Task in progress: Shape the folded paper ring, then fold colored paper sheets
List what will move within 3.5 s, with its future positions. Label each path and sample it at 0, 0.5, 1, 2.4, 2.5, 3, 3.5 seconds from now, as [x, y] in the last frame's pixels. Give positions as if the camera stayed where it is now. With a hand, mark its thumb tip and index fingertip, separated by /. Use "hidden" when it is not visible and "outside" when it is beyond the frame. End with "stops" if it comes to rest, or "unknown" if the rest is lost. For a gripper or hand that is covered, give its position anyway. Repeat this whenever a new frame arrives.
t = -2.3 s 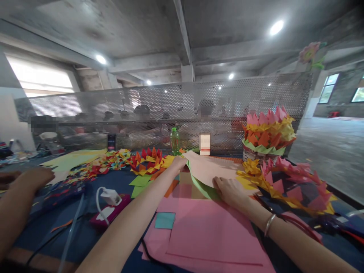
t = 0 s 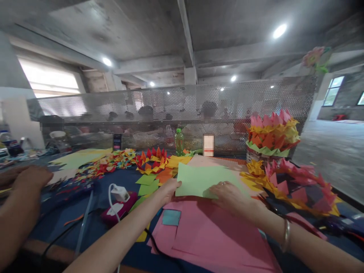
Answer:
light green paper sheet: [206, 180] [204, 182] [205, 180] [203, 180] [203, 181] [199, 180] [217, 176]
right hand: [213, 198]/[213, 197] [215, 198]/[214, 195] [206, 198]/[206, 193] [209, 196]/[207, 199] [208, 195]/[208, 199] [213, 180]/[217, 184] [229, 196]/[214, 189]

